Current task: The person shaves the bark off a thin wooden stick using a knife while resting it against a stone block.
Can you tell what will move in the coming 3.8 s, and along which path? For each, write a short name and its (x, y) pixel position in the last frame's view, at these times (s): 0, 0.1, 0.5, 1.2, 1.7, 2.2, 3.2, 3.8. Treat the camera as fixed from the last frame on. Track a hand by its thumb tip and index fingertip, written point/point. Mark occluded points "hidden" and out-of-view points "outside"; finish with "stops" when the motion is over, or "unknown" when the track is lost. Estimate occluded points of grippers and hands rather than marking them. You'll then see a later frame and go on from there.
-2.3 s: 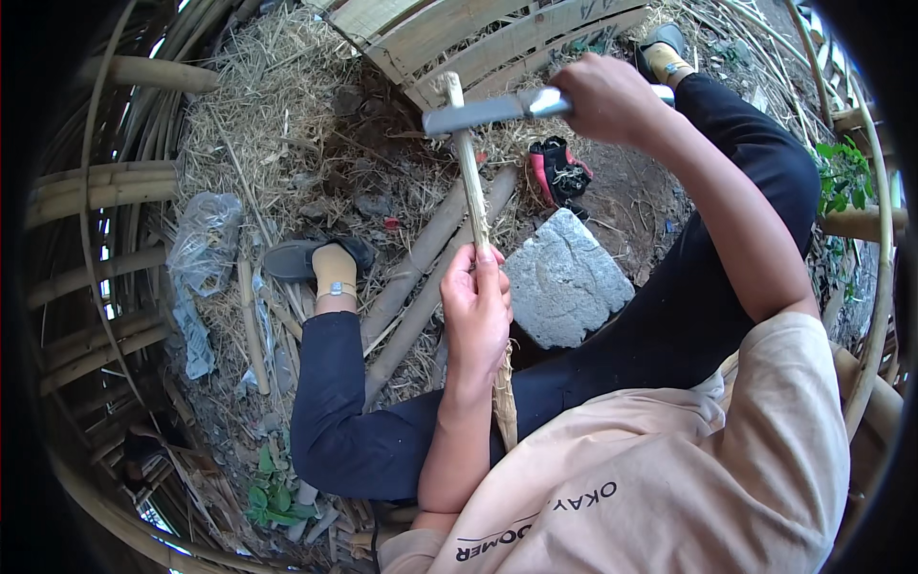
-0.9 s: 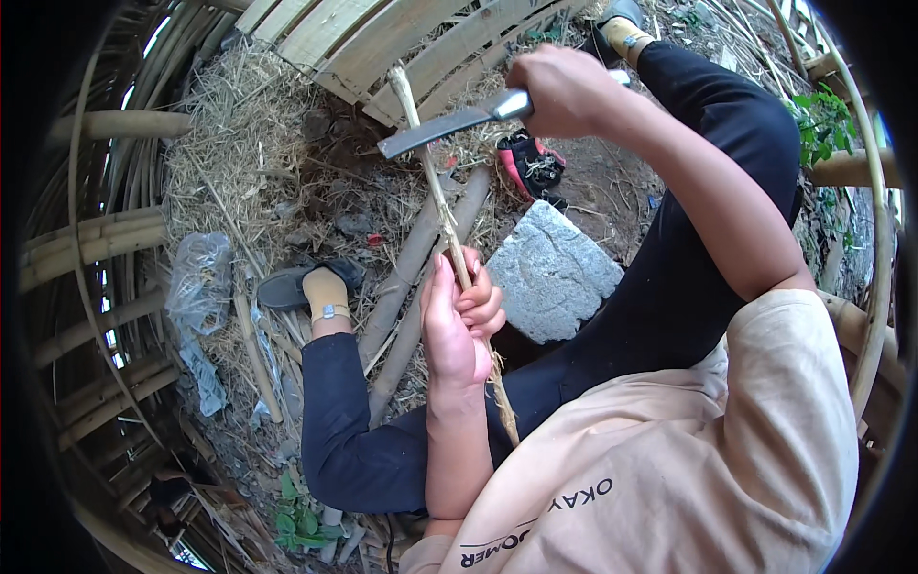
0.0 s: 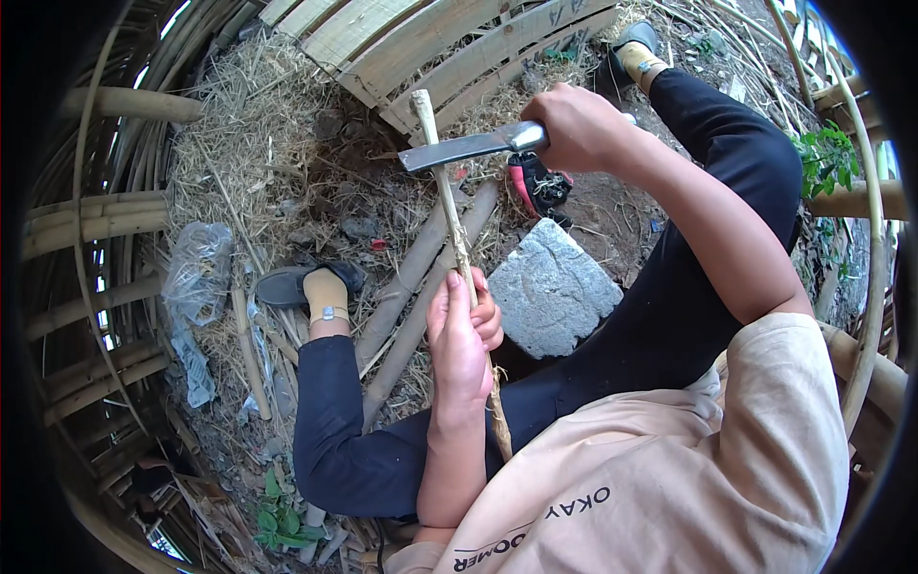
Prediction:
thin wooden stick: (462, 258) (457, 259) (459, 259) (448, 256) (455, 260) (448, 260) (444, 257) (468, 254)
steel knife with metal handle: (511, 138) (503, 145) (492, 195) (482, 207) (495, 137) (496, 196) (491, 189) (513, 107)
right hand: (546, 147)/(543, 139) (540, 155)/(538, 148) (538, 184)/(528, 176) (519, 212)/(525, 196) (533, 138)/(525, 131) (531, 190)/(521, 181) (528, 183)/(519, 170) (544, 116)/(529, 106)

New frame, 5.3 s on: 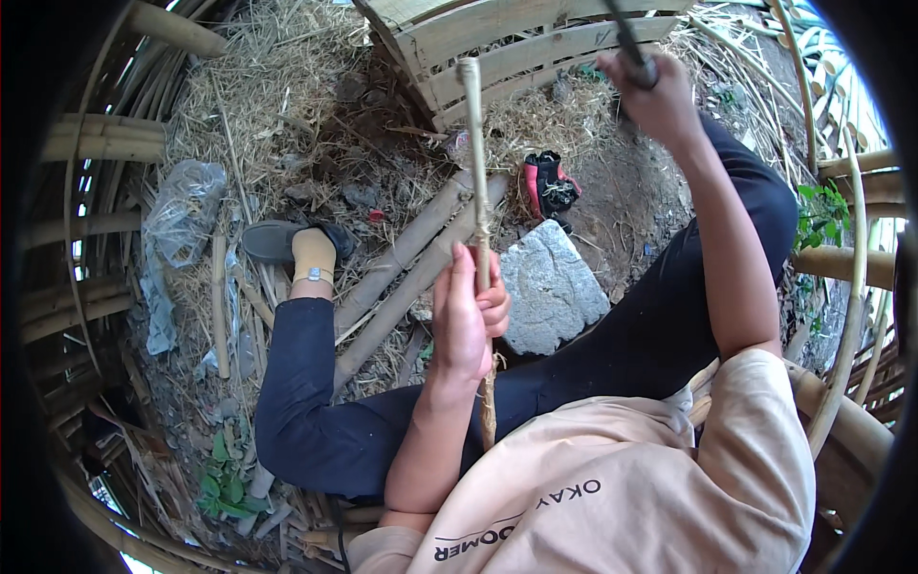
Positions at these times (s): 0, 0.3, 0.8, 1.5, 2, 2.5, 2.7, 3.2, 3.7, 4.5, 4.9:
steel knife with metal handle: (634, 55) (530, 150) (656, 48) (531, 101) (530, 130) (527, 144) (530, 108) (535, 97) (540, 120) (567, 95) (568, 93)
left hand: (447, 244)/(487, 272) (451, 242)/(493, 272) (437, 246)/(485, 279) (456, 240)/(495, 274) (442, 239)/(485, 271) (453, 245)/(490, 282) (458, 246)/(492, 284) (466, 246)/(490, 284) (464, 246)/(485, 277) (453, 242)/(478, 266) (457, 242)/(481, 267)
right hand: (590, 66)/(608, 80) (562, 163)/(549, 150) (623, 58)/(636, 74) (569, 112)/(564, 101) (561, 134)/(548, 122) (556, 124)/(546, 113) (566, 117)/(556, 104) (573, 114)/(561, 99) (573, 128)/(566, 119) (594, 118)/(591, 105) (598, 113)/(591, 98)

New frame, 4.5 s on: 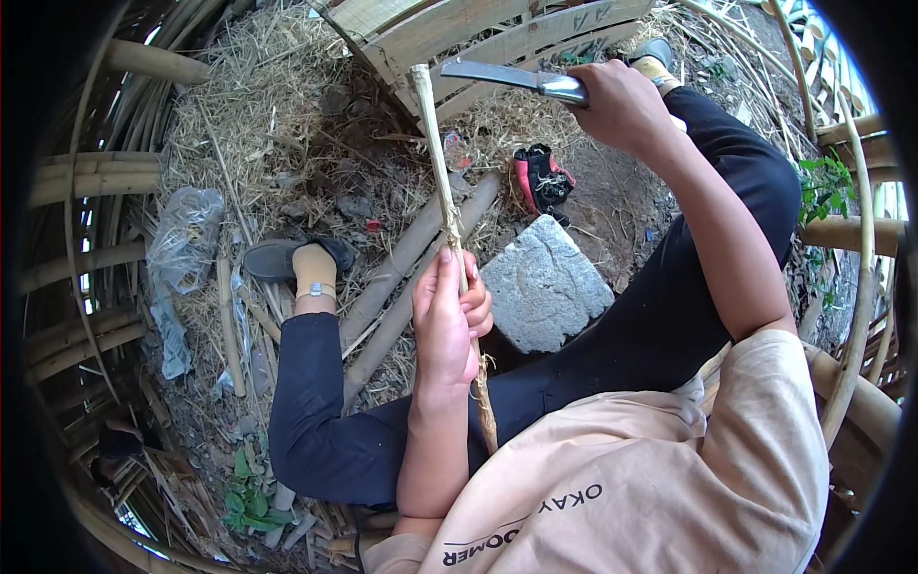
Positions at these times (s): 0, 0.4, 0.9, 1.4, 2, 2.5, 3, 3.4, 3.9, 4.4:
thin wooden stick: (455, 240) (458, 239) (465, 239) (462, 230) (459, 236) (454, 241) (469, 243) (459, 239) (482, 246) (464, 237)
steel knife with metal handle: (551, 85) (551, 83) (560, 69) (544, 91) (512, 166) (510, 182) (528, 94) (507, 162) (535, 90) (511, 159)
left hand: (443, 249)/(470, 272) (446, 249)/(473, 272) (452, 246)/(477, 276) (452, 248)/(477, 273) (450, 249)/(479, 266) (470, 256)/(480, 273) (478, 261)/(490, 278) (463, 249)/(482, 268) (487, 260)/(500, 277) (456, 248)/(482, 264)
right hand: (580, 106)/(576, 92) (584, 101)/(575, 85) (534, 105)/(559, 113) (517, 128)/(560, 141) (523, 189)/(537, 177) (546, 191)/(544, 177) (552, 111)/(540, 98) (535, 169)/(524, 158) (558, 106)/(550, 95) (536, 167)/(538, 154)

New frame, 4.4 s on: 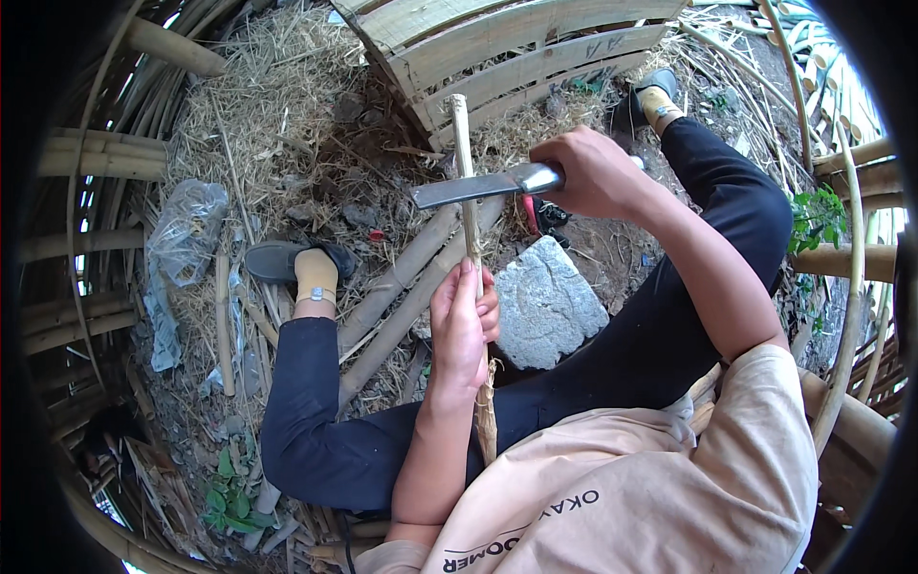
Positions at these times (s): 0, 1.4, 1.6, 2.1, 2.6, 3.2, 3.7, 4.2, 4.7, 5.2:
thin wooden stick: (473, 251) (453, 262) (455, 254) (487, 255) (472, 260) (497, 256) (492, 258) (468, 259) (462, 259) (474, 258)
steel knife with metal handle: (522, 179) (500, 202) (503, 205) (540, 115) (512, 189) (551, 109) (533, 113) (514, 133) (517, 116) (528, 107)
left hand: (465, 261)/(489, 278) (437, 255)/(465, 272) (451, 261)/(474, 279) (467, 264)/(499, 288) (455, 264)/(484, 288) (482, 267)/(508, 289) (480, 270)/(504, 294) (463, 269)/(483, 292) (456, 267)/(478, 293) (466, 265)/(485, 292)
right hand: (546, 189)/(548, 176) (525, 213)/(538, 200) (530, 213)/(535, 203) (563, 124)/(553, 112) (537, 189)/(535, 177) (574, 109)/(564, 97) (560, 123)/(553, 112) (558, 128)/(550, 119) (553, 124)/(545, 114) (563, 112)/(556, 105)

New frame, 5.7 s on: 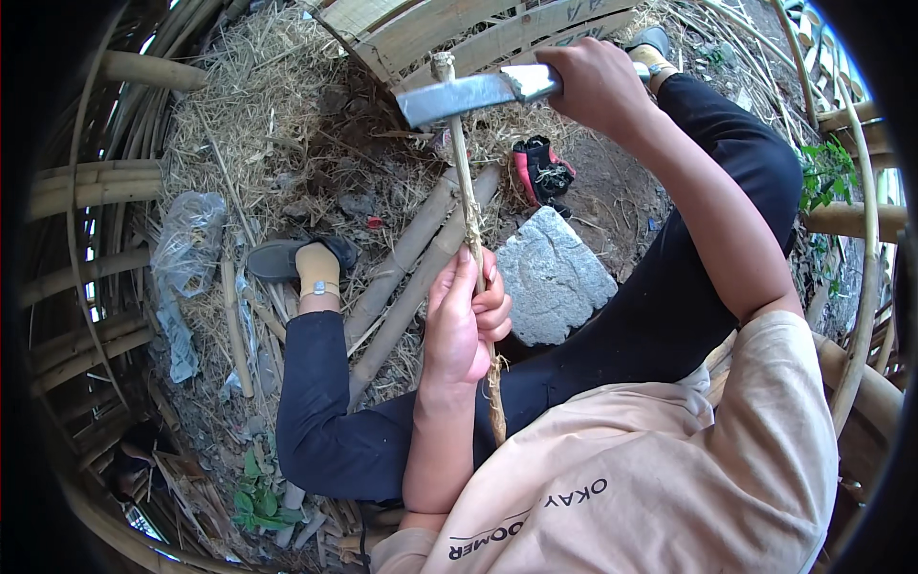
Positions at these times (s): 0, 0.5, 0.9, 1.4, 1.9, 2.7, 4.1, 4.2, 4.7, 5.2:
thin wooden stick: (473, 235) (478, 234) (475, 234) (465, 231) (462, 230) (458, 233) (508, 236) (509, 235) hidden hidden
steel knife with metal handle: (522, 83) (529, 66) (529, 61) (518, 69) (518, 69) (516, 69) (567, 38) (567, 37) (590, 31) (587, 37)
left hand: (462, 248)/(485, 275) (468, 246)/(490, 277) (462, 248)/(484, 279) (453, 246)/(475, 271) (450, 247)/(471, 270) (449, 249)/(473, 272) (494, 251)/(518, 277) (498, 251)/(521, 277) unknown
right hand: (555, 80)/(547, 70) (537, 84)/(548, 72) (509, 96)/(544, 101) (544, 84)/(538, 72) (539, 88)/(531, 74) (548, 94)/(541, 82) (526, 64)/(505, 61) (524, 68)/(502, 65) (532, 52)/(515, 55) (527, 65)/(516, 69)

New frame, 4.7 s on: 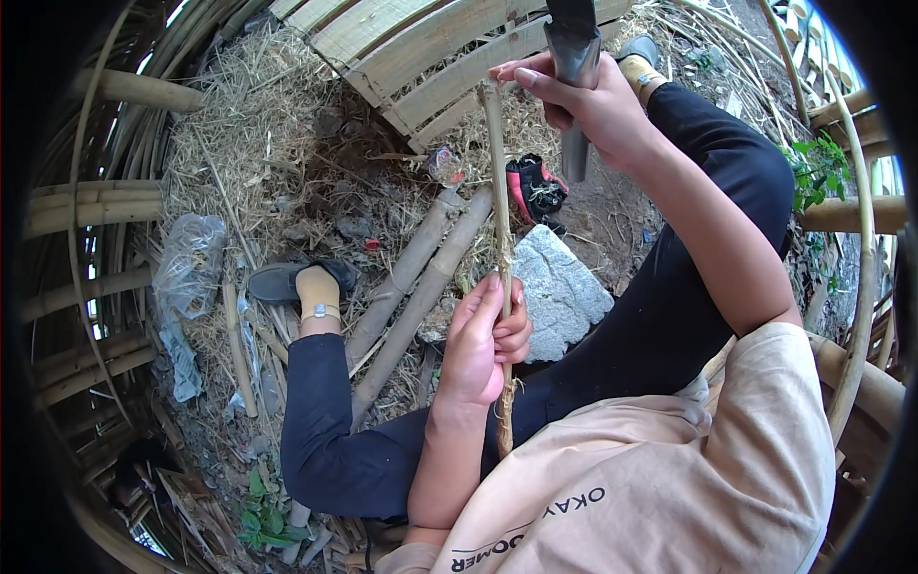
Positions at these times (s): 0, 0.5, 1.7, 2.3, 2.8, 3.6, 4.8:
thin wooden stick: hidden hidden (471, 256) (470, 259) (466, 253) (453, 258) (445, 259)
steel knife with metal handle: (574, 50) (572, 57) (517, 100) (495, 102) (531, 86) (545, 176) (525, 137)
right hand: (517, 75)/(501, 78) (513, 89)/(503, 93) (494, 123)/(520, 133) (521, 100)/(516, 93) (528, 104)/(532, 98) (552, 151)/(542, 143) (516, 162)/(550, 160)

